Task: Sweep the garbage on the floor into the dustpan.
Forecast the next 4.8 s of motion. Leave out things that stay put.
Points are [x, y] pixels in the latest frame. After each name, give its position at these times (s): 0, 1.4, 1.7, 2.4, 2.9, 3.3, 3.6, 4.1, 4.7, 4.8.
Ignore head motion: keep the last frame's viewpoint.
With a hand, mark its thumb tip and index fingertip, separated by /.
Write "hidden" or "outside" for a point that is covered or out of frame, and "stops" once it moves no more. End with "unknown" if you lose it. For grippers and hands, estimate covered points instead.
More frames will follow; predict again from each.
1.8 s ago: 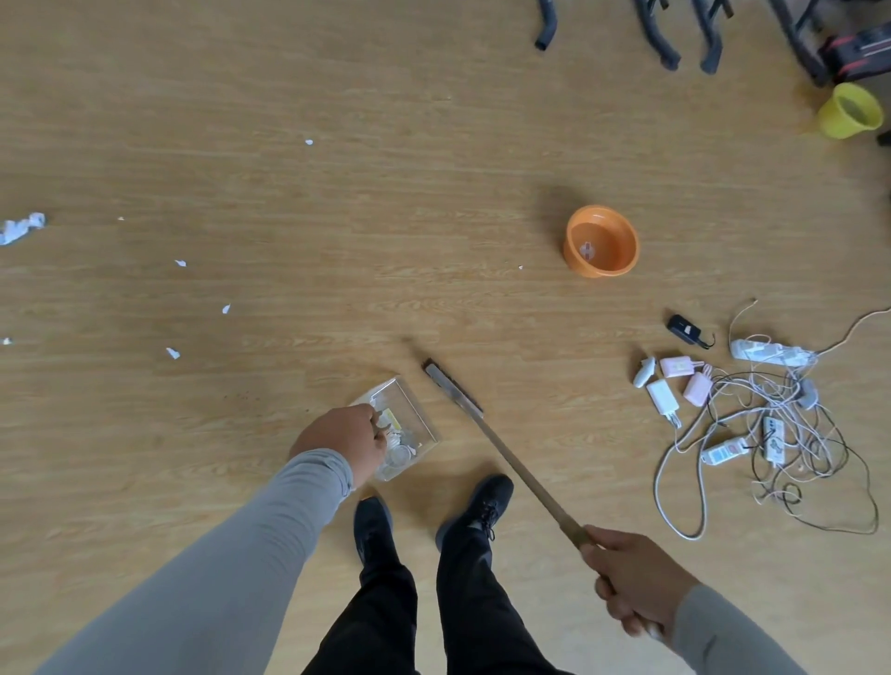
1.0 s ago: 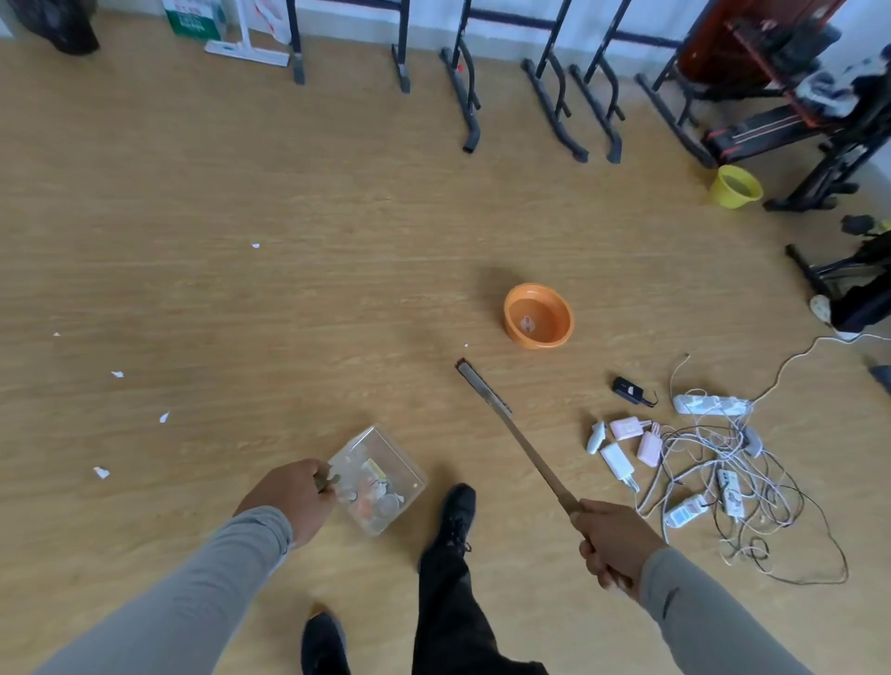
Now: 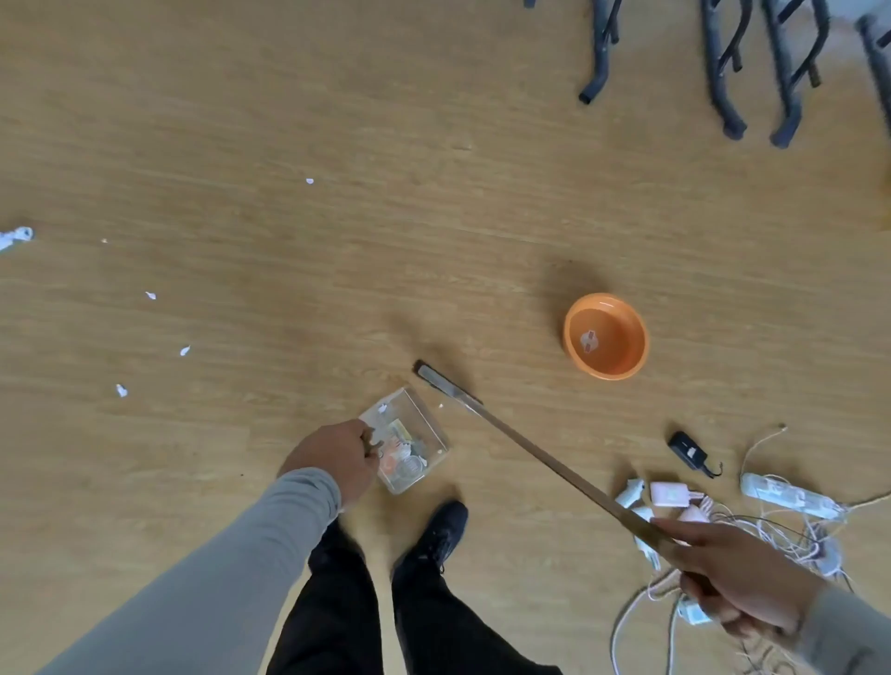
long-handled broom: [540, 455] [522, 499] [535, 505] [527, 508] [434, 428] [178, 481] outside outside outside outside
clear long-handled dustpan: [404, 440] [407, 454] [406, 461] [400, 467] [274, 523] outside outside outside outside outside
left hand: [372, 445]/[369, 439] [373, 456]/[370, 452] [372, 461]/[368, 461] [363, 474]/[359, 480] [138, 610]/[142, 601] outside outside outside outside outside
right hand: [667, 550]/[647, 527] [607, 589]/[594, 560] [676, 616]/[653, 594] [642, 601]/[619, 586] [507, 526]/[505, 531] [326, 615]/[311, 596] outside/[107, 660] outside outside outside

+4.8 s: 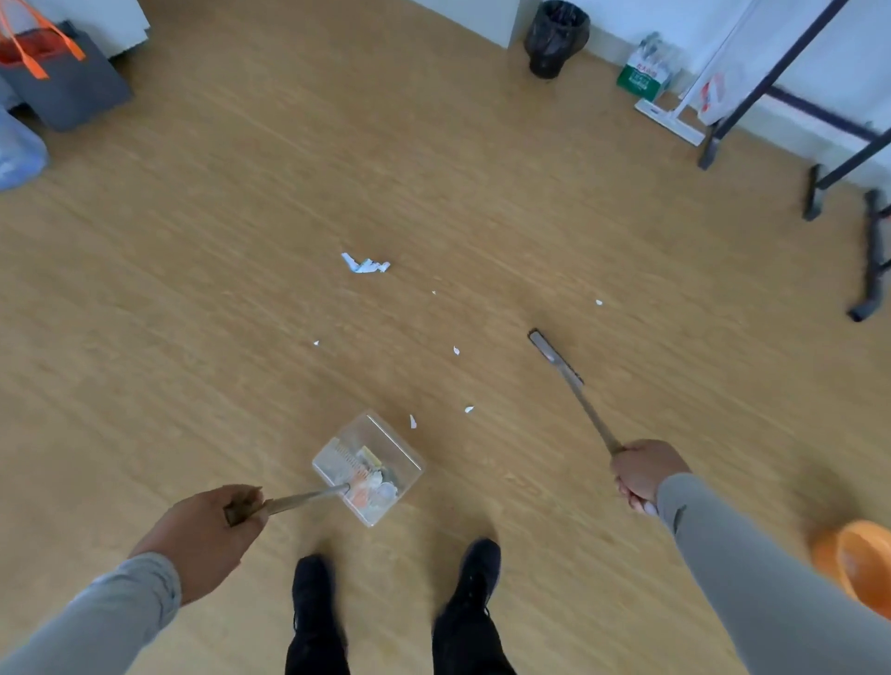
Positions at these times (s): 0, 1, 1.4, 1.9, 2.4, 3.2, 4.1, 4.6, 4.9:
long-handled broom: [585, 402] [431, 474] [412, 482] [474, 360] [457, 322] [341, 280] [240, 256] [230, 234] [328, 180]
clear long-handled dustpan: [368, 469] [309, 442] [303, 438] [307, 395] [335, 306] [240, 271] [136, 249] [131, 240] [188, 209]
left hand: [265, 509]/[266, 500] [286, 434]/[290, 441] [286, 432]/[286, 440] [262, 383]/[266, 389] [291, 295]/[287, 303] [181, 262]/[186, 271] [98, 245]/[103, 253] [82, 233]/[85, 243] [137, 192]/[135, 202]
right hand: [627, 469]/[617, 475] [524, 559]/[511, 529] [467, 556]/[469, 537] [517, 436]/[512, 419] [480, 380]/[478, 374] [384, 332]/[393, 326] [275, 283]/[297, 285] [268, 260]/[288, 263] [337, 228]/[360, 227]

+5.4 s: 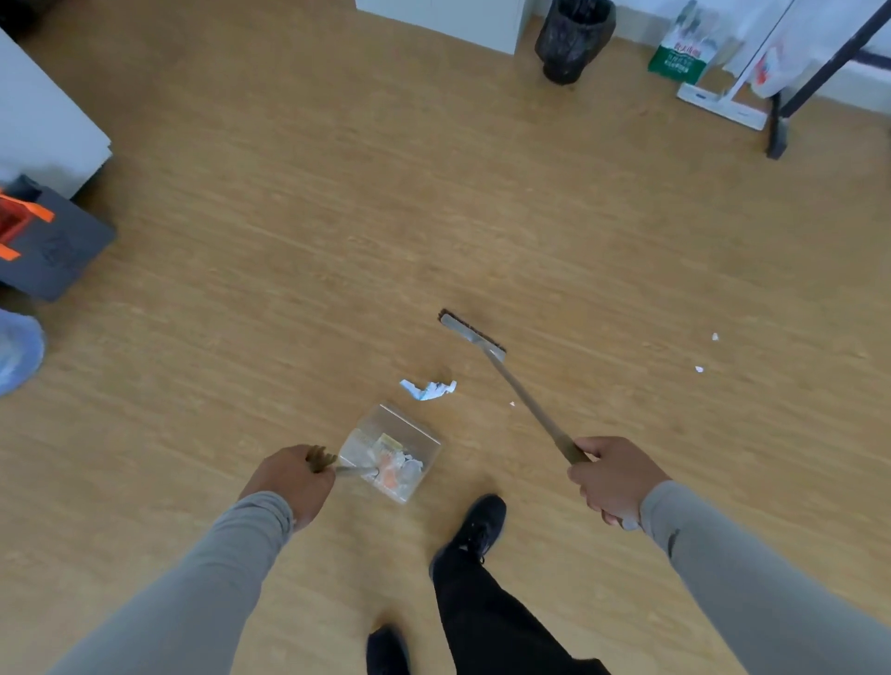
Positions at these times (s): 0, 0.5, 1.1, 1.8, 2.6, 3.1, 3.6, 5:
long-handled broom: [529, 402] [459, 450] [559, 461] [543, 481] [478, 509] [490, 502] [586, 566] outside
clear long-handled dustpan: [390, 454] [368, 438] [399, 448] [460, 428] [391, 465] [379, 476] [417, 488] [798, 258]
crumpled white paper strip: [427, 391] [347, 428] [384, 438] [450, 412] [378, 450] [366, 460] [408, 469] [794, 244]
left hand: [328, 465]/[324, 465] [324, 442]/[327, 445] [353, 451]/[355, 447] [425, 413]/[425, 412] [342, 460]/[339, 463] [337, 481]/[335, 486] [346, 470]/[352, 451] [738, 227]/[737, 223]
right hand: [581, 473]/[572, 444] [566, 513]/[548, 483] [610, 581]/[610, 540] [626, 598]/[614, 564] [521, 613]/[506, 603] [516, 615]/[504, 608] outside outside

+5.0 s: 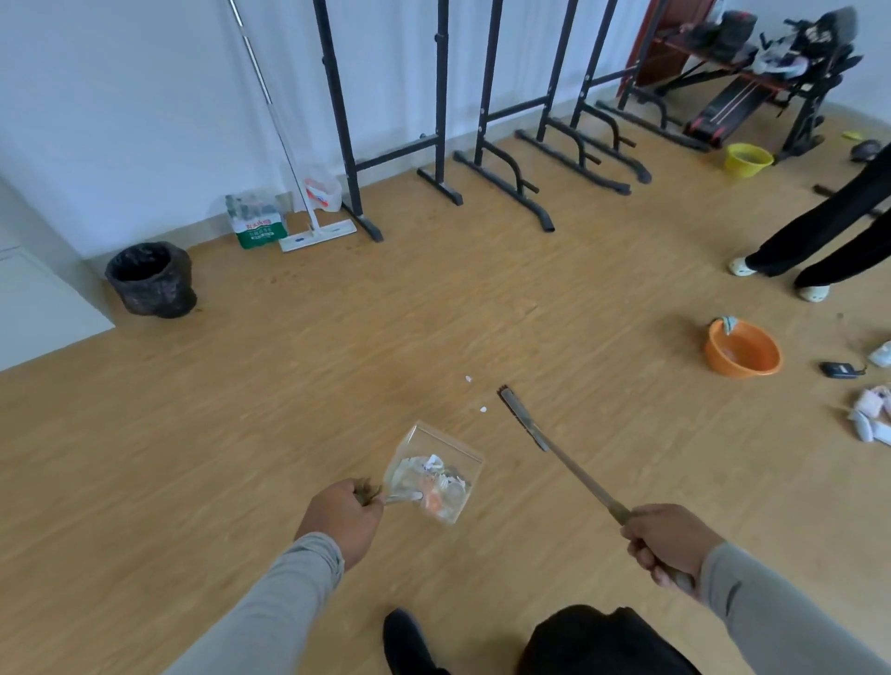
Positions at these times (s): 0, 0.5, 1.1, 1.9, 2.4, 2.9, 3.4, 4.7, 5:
long-handled broom: [576, 470] [598, 390] [595, 355] [585, 363] [603, 371] [560, 326] [579, 329] [553, 300] [538, 288]
clear long-handled dustpan: [433, 473] [478, 402] [504, 374] [496, 373] [495, 373] [489, 350] [487, 344] [444, 296] [422, 267]
crumpled white paper strip: [422, 466] [468, 396] [495, 370] [487, 369] [485, 368] [480, 345] [478, 338] [436, 288] [415, 260]
left hand: [380, 496]/[376, 491] [438, 416]/[435, 413] [476, 384]/[473, 384] [474, 369]/[471, 374] [476, 371]/[472, 376] [464, 345]/[461, 349] [462, 334]/[459, 340] [403, 294]/[400, 296] [387, 273]/[382, 274]
right hand: [631, 541]/[622, 541] [643, 434]/[635, 435] [629, 380]/[620, 381] [650, 384]/[636, 377] [686, 377]/[666, 372] [593, 347]/[583, 343] [649, 334]/[635, 332] [577, 312]/[578, 325] [559, 298]/[557, 311]

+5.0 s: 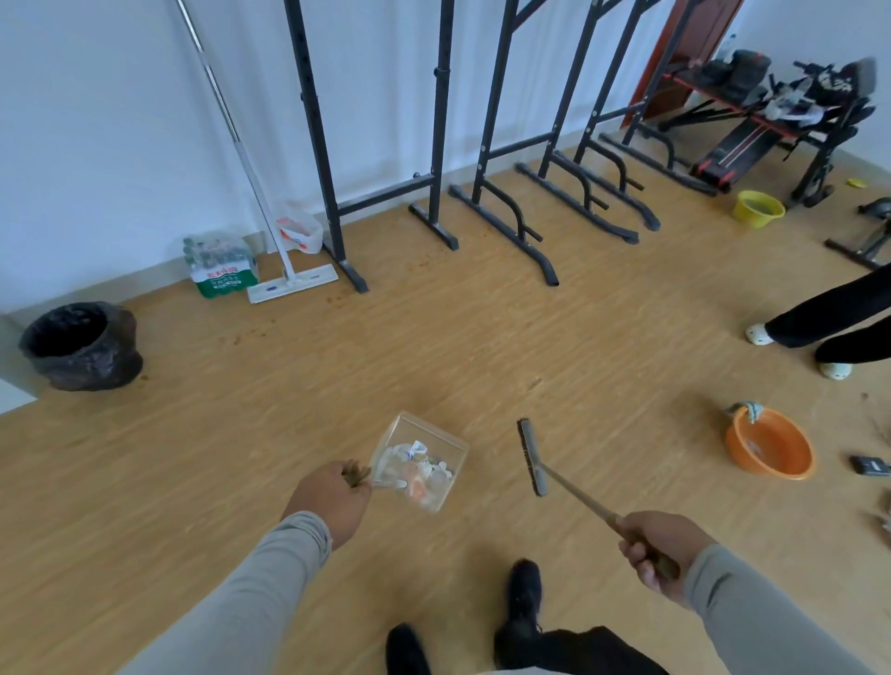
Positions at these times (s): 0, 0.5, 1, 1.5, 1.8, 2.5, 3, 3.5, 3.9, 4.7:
long-handled broom: [585, 500] [615, 431] [616, 358] [538, 359] [547, 338] [482, 340] [529, 327] [479, 363] [490, 333] [468, 302]
clear long-handled dustpan: [419, 462] [443, 414] [486, 363] [467, 353] [431, 350] [409, 348] [402, 351] [402, 350] [397, 349] [394, 336]
crumpled white paper strip: [408, 451] [435, 404] [479, 356] [459, 346] [424, 343] [405, 342] [396, 344] [395, 343] [389, 342] [384, 328]
left hand: [368, 479]/[360, 474] [389, 422]/[384, 424] [430, 376]/[423, 377] [414, 361]/[404, 363] [384, 352]/[374, 354] [376, 351]/[371, 354] [380, 350]/[375, 355] [384, 349]/[379, 356] [383, 348]/[376, 356] [371, 333]/[367, 337]
right hand: [618, 529]/[615, 549] [646, 456]/[639, 463] [625, 382]/[620, 391] [572, 397]/[562, 399] [589, 374]/[581, 372] [539, 363]/[520, 361] [574, 349]/[568, 350] [520, 386]/[507, 394] [537, 352]/[527, 352] [494, 317]/[491, 320]

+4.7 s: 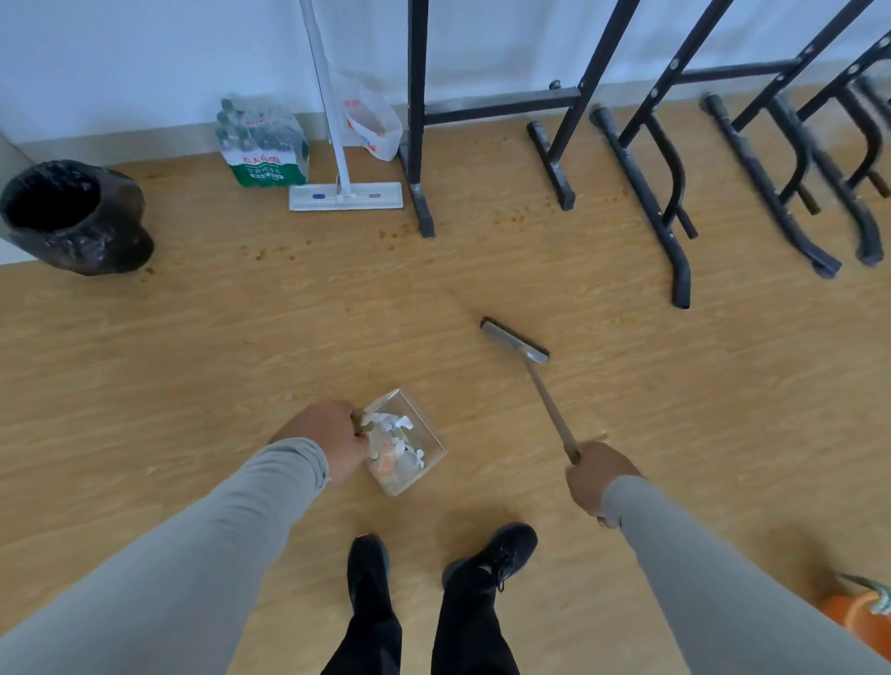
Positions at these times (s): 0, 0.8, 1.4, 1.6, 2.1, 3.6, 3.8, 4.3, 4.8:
long-handled broom: [548, 404] [549, 457] [584, 517] [578, 479] [512, 487] [712, 337] [752, 332] [693, 247] [681, 210]
clear long-handled dustpan: [400, 443] [400, 439] [389, 451] [389, 453] [393, 447] [463, 332] [519, 301] [533, 223] [502, 167]
crumpled white paper strip: [388, 422] [387, 419] [378, 430] [378, 434] [383, 427] [455, 320] [513, 287] [527, 214] [497, 159]
left hand: [361, 432]/[356, 429] [358, 428]/[357, 427] [361, 442]/[355, 438] [356, 447]/[350, 444] [357, 437]/[354, 431] [373, 318]/[362, 322] [432, 282]/[415, 284] [457, 209]/[450, 215] [452, 167]/[447, 173]
right hand: [582, 465]/[575, 451] [597, 535]/[591, 508] outside/[701, 642] [654, 582]/[639, 554] [589, 565]/[569, 542] [796, 495]/[785, 516] [835, 446]/[817, 464] [768, 324]/[764, 340] [742, 253]/[737, 270]

